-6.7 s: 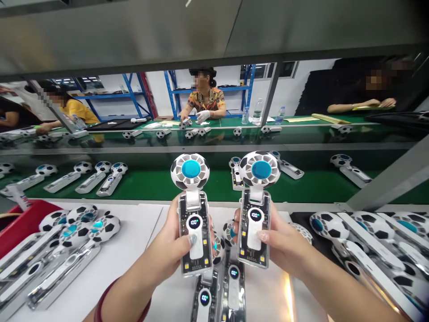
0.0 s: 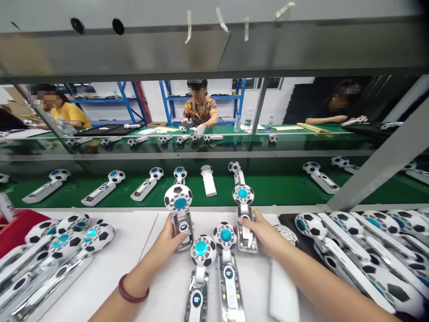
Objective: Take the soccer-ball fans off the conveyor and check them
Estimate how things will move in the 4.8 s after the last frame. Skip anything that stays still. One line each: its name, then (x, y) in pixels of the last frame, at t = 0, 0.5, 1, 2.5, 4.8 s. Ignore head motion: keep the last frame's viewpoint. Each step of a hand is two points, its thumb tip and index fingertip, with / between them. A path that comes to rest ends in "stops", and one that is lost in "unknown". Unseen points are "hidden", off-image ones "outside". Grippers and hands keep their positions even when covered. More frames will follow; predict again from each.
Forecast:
soccer-ball handheld fan: (181, 215) (202, 219) (208, 222) (206, 220) hidden
soccer-ball handheld fan: (245, 216) (249, 215) (250, 222) (245, 229) hidden
left hand: (186, 227)/(182, 214) (210, 230)/(206, 211) (216, 236)/(211, 209) (213, 236)/(208, 207) unknown
right hand: (239, 215)/(244, 208) (244, 228)/(242, 197) (245, 238)/(238, 202) (247, 248)/(235, 203) unknown

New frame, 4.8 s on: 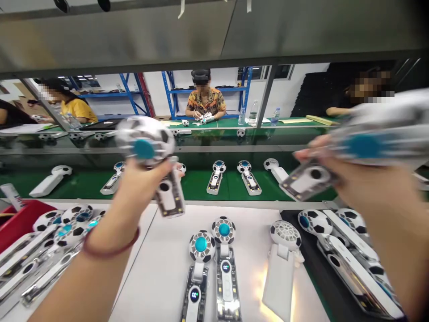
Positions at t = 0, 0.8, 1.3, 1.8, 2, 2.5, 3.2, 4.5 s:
soccer-ball handheld fan: hidden (195, 152) (204, 175) stops
soccer-ball handheld fan: (216, 177) (216, 177) (234, 179) (213, 175) (187, 189) (185, 207) stops
soccer-ball handheld fan: (249, 177) (249, 177) (267, 165) (268, 134) hidden (232, 204) (243, 201) (238, 207)

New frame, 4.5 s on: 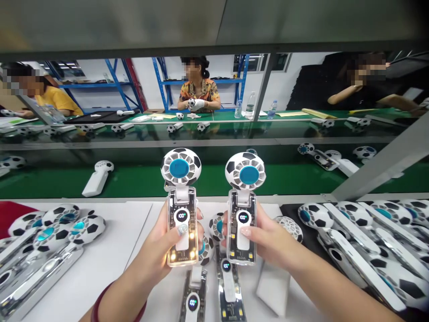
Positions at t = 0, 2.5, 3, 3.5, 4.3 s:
soccer-ball handheld fan: (200, 170) (200, 170) (281, 174) (278, 162) hidden
soccer-ball handheld fan: (182, 207) (160, 212) (163, 211) (168, 208) (245, 162)
soccer-ball handheld fan: (243, 207) (266, 160) (260, 164) stops
soccer-ball handheld fan: (133, 170) (133, 170) (133, 170) (133, 170) (239, 171)
left hand: (187, 226)/(192, 211) (172, 217)/(173, 198) (174, 214)/(173, 194) (177, 215)/(174, 188) (252, 167)/(247, 166)
right hand: (240, 228)/(234, 200) (248, 159)/(260, 141) (278, 175)/(291, 169) (280, 160)/(282, 168) outside/(405, 132)

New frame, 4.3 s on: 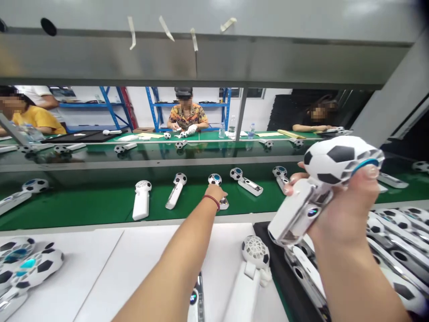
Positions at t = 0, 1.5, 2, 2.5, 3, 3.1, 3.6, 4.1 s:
soccer-ball handheld fan: (318, 190) (216, 220) (213, 226) stops
soccer-ball handheld fan: (218, 191) (150, 230) (150, 230) (144, 228) (148, 231) stops
left hand: (228, 187)/(225, 186) (161, 242)/(158, 232) (161, 241)/(159, 231) (155, 237)/(154, 228) (159, 241)/(157, 232) (158, 241)/(156, 230) (159, 245)/(156, 228) (160, 248)/(158, 228)
right hand: (363, 163)/(308, 167) (204, 236)/(210, 217) (202, 241)/(205, 220) (202, 243)/(204, 221) (202, 244)/(205, 221) (202, 245)/(205, 220) (203, 250)/(205, 219) (203, 250)/(207, 218)

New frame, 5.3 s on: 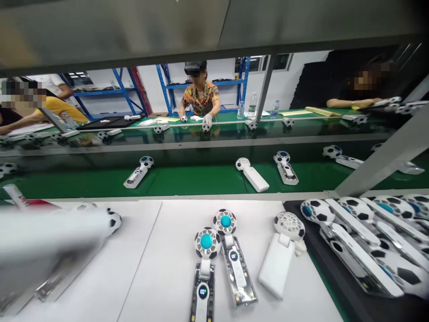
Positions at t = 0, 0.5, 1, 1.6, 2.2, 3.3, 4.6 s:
soccer-ball handheld fan: hidden hidden (263, 170) (276, 168) (246, 196) (251, 197) (253, 196)
soccer-ball handheld fan: hidden (128, 153) (197, 154) stops
soccer-ball handheld fan: (139, 172) (139, 172) (153, 170) (176, 175) (191, 193) stops

